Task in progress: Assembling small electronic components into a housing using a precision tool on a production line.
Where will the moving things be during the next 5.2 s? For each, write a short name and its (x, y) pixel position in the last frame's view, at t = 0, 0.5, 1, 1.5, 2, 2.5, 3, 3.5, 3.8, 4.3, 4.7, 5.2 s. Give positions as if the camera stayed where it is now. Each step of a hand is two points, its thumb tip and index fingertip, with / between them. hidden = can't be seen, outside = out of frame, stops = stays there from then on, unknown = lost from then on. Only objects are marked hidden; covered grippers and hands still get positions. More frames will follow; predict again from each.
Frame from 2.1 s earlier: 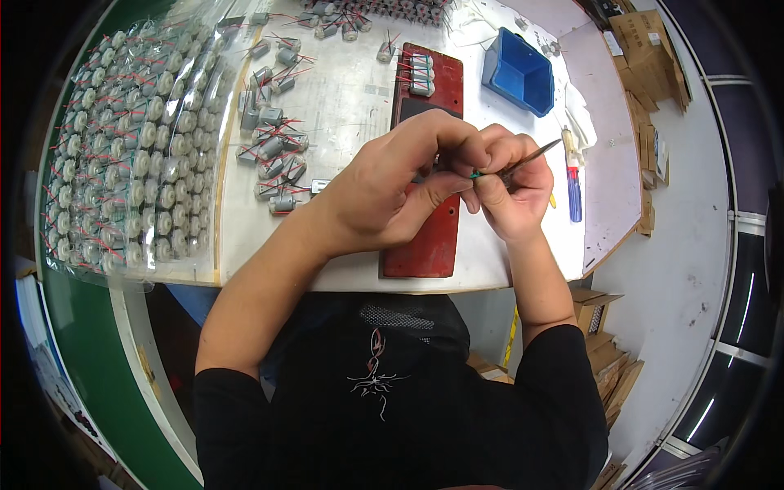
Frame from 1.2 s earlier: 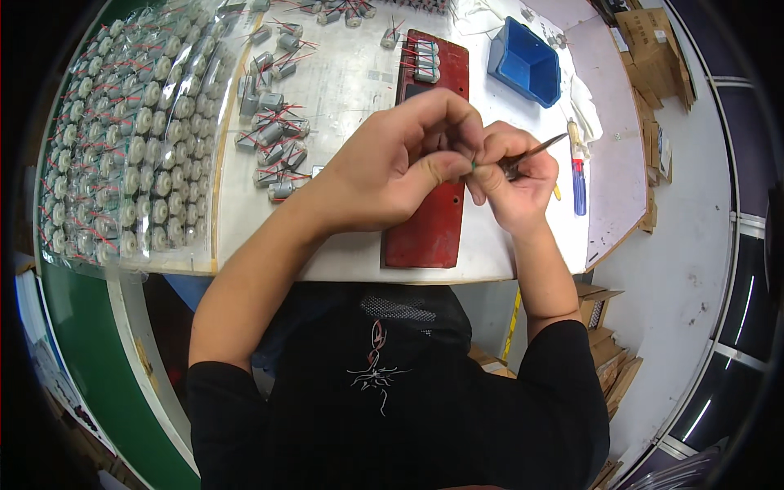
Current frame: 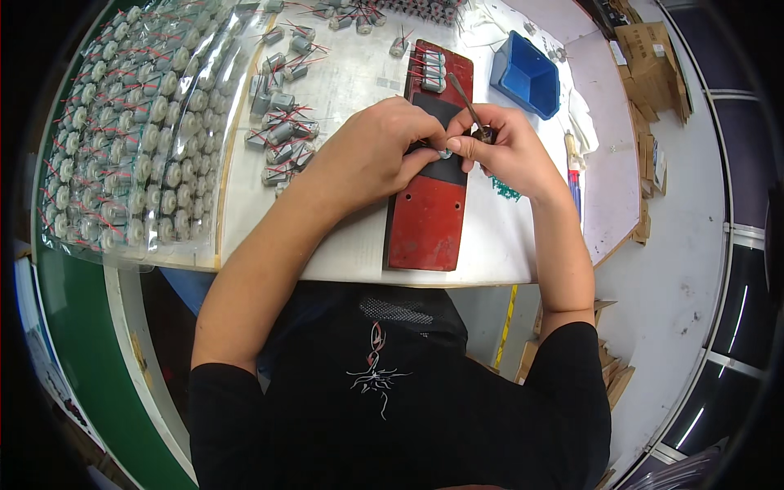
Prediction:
dark-handled screwdriver: (469, 109) (475, 113) (478, 114) (464, 144) (460, 145) (479, 147) (496, 131) (511, 116) (488, 96) (496, 109) (502, 117) (513, 113)
small silver wired motor: (442, 153) (440, 149) (437, 144) (444, 147) (442, 147) (442, 150) (430, 93) stops
small silver wired motor: (398, 47) (398, 47) (398, 47) (398, 47) (398, 47) (398, 47) (398, 47) (398, 47) (464, 68) (444, 62) stops
left hand: (429, 157)/(432, 144) (443, 158)/(438, 139) (445, 161)/(449, 140) (446, 161)/(449, 141) (445, 160)/(448, 140) (446, 150)/(449, 125) (349, 91)/(345, 58) (364, 62)/(388, 42) (377, 56)/(376, 48) (416, 125)/(417, 104) (409, 172)/(436, 158) (422, 170)/(431, 147)
right hand: (445, 144)/(448, 140) (445, 146)/(454, 143) (450, 141)/(468, 145) (464, 141)/(480, 161) (459, 146)/(478, 165) (466, 151)/(473, 157) (442, 105)/(444, 93) (496, 130)/(501, 126) (475, 94)/(480, 84) (464, 59)/(468, 52) (495, 141)/(496, 136) (500, 123)/(505, 119)

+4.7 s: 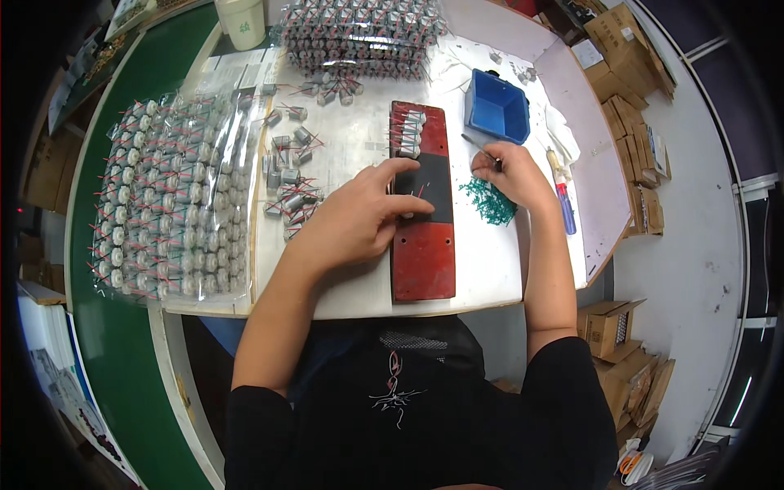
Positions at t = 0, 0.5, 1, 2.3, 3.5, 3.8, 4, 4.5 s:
dark-handled screwdriver: (483, 151) (491, 145) (471, 156) (450, 167) (447, 166) (460, 163) (446, 175) (445, 193)
small silver wired motor: (408, 211) (412, 205) (410, 201) (419, 205) (418, 200) (419, 201) stops
tiny green plastic insert: hidden hidden (434, 187) (427, 202) hidden hidden hidden hidden
left hand: (402, 219)/(422, 202) (414, 215)/(417, 194) (428, 204)/(419, 189) (414, 211)/(411, 199) (426, 213)/(416, 186) (427, 212)/(426, 190) stops
right hand: (480, 175)/(480, 169) (481, 156)/(484, 152) (438, 184)/(435, 179) (425, 196)/(430, 194) (426, 199)/(433, 193) (433, 194)/(443, 191) (451, 187)/(462, 192) (446, 190)/(469, 204)

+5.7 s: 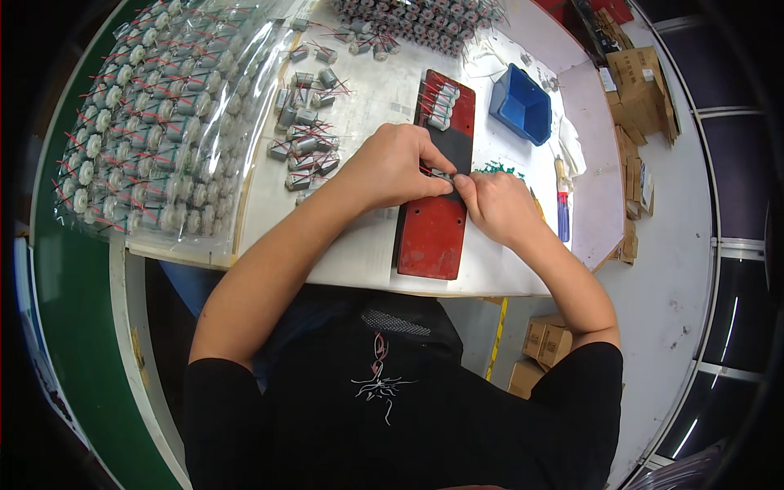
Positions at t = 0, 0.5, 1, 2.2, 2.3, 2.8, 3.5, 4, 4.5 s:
dark-handled screwdriver: (454, 178) (480, 197) (509, 147) (505, 136) (512, 132) (499, 179) (517, 152) (476, 151) (473, 148)
small silver wired motor: (440, 175) (437, 130) stops
left hand: (441, 188)/(444, 167) (400, 128)/(403, 105) (363, 127)/(381, 114) (429, 196)/(441, 178) (431, 193)/(438, 176) (452, 175)/(448, 163) (453, 170)/(450, 162) (427, 189)/(434, 178) (431, 186)/(430, 176)
right hand: (456, 178)/(474, 201) (454, 184)/(461, 176) (481, 140)/(489, 133) (492, 152)/(494, 151) (495, 149)/(497, 149) (462, 173)/(473, 167) (467, 162)/(469, 154) (453, 175)/(452, 174) (445, 173)/(448, 169)

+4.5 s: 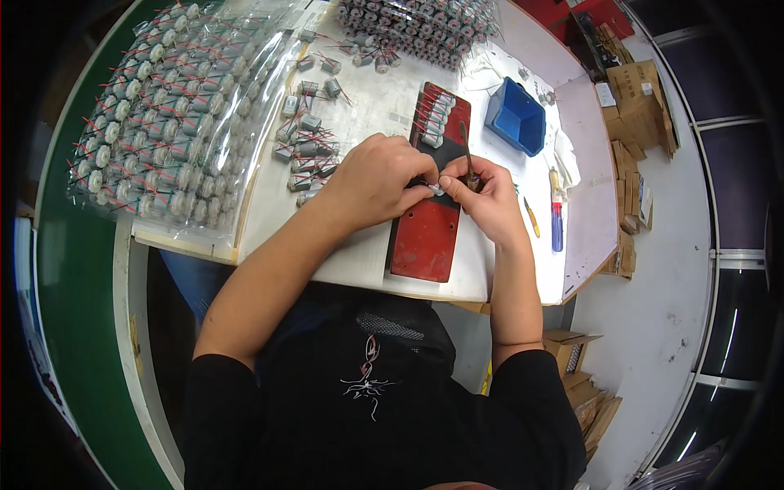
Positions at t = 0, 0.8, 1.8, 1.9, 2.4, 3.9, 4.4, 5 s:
dark-handled screwdriver: (468, 157) (466, 160) (453, 182) (453, 183) (449, 183) (458, 217) (472, 231) (453, 169)
small silver wired motor: (436, 189) (436, 189) (437, 185) (438, 186) (437, 186) (424, 176) (430, 179) (433, 151)
left hand: (426, 192)/(426, 182) (427, 196)/(424, 183) (437, 198)/(439, 179) (438, 199)/(439, 179) (437, 198)/(441, 178) (419, 193)/(427, 175) (411, 193)/(426, 172) (409, 162)/(415, 145)
right hand: (440, 180)/(443, 177) (441, 183)/(444, 178) (454, 186)/(469, 203) (452, 183)/(466, 200) (451, 180)/(465, 202) (465, 204)/(469, 215) (481, 219)/(479, 224) (460, 190)/(466, 181)

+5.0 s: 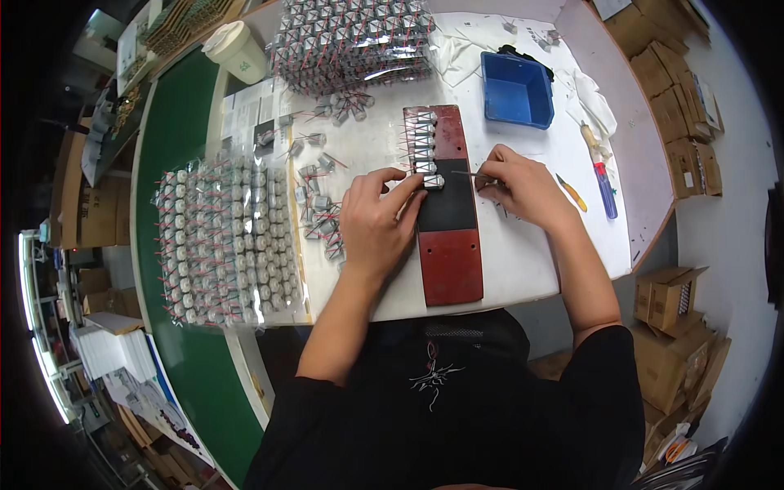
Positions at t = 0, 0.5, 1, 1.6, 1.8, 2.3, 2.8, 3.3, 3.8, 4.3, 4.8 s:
dark-handled screwdriver: (473, 175) (487, 122) (511, 127) (511, 118) (508, 128) (481, 158) (478, 156) (477, 160) (486, 155) (468, 178) (466, 181)
small silver wired motor: hidden hidden (391, 270) (449, 227) (453, 230) (442, 217) (443, 216) (443, 216) (443, 216) (437, 221) (437, 224)
tiny green plastic insert: hidden hidden hidden hidden hidden hidden (433, 194) (428, 195) (440, 204) (449, 211) (454, 218)
left hand: (419, 197)/(416, 180) (363, 275)/(361, 252) (393, 278)/(396, 252) (443, 234)/(434, 223) (445, 237)/(436, 225) (437, 225)/(432, 209) (423, 203)/(423, 194) (422, 203)/(427, 202) (439, 222)/(432, 204) (441, 230)/(439, 217) (444, 228)/(437, 218)
right hand: (488, 192)/(490, 181) (488, 147)/(486, 139) (482, 146)/(478, 140) (480, 143)/(477, 136) (475, 156)/(474, 146) (459, 171)/(463, 158) (441, 194)/(442, 191) (440, 198)/(437, 193) (462, 191)/(460, 185) (455, 211)/(458, 206) (457, 208)/(460, 203)

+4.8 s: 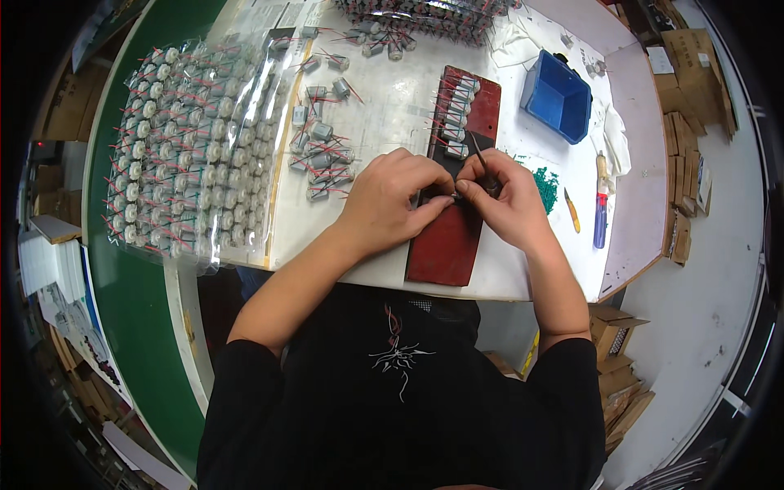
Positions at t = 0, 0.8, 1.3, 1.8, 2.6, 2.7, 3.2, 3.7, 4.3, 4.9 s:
dark-handled screwdriver: (481, 162) (495, 166) (466, 189) (461, 192) (464, 196) (465, 197) (468, 196) (485, 181) (490, 146) (486, 113)
left hand: (445, 202)/(442, 189) (458, 199)/(461, 183) (458, 200)/(460, 183) (453, 200)/(459, 184) (451, 198)/(457, 178) (453, 200)/(458, 178) (454, 202)/(459, 184) (452, 203)/(456, 181) (384, 175)/(391, 153) (353, 173)/(360, 149)
right hand: (462, 185)/(467, 181) (479, 188)/(491, 191) (474, 188)/(497, 200) (462, 188)/(491, 204) (464, 196)/(490, 209) (469, 199)/(494, 212) (471, 199)/(497, 211) (484, 192)/(503, 200) (498, 164)/(505, 159) (495, 131)/(503, 126)

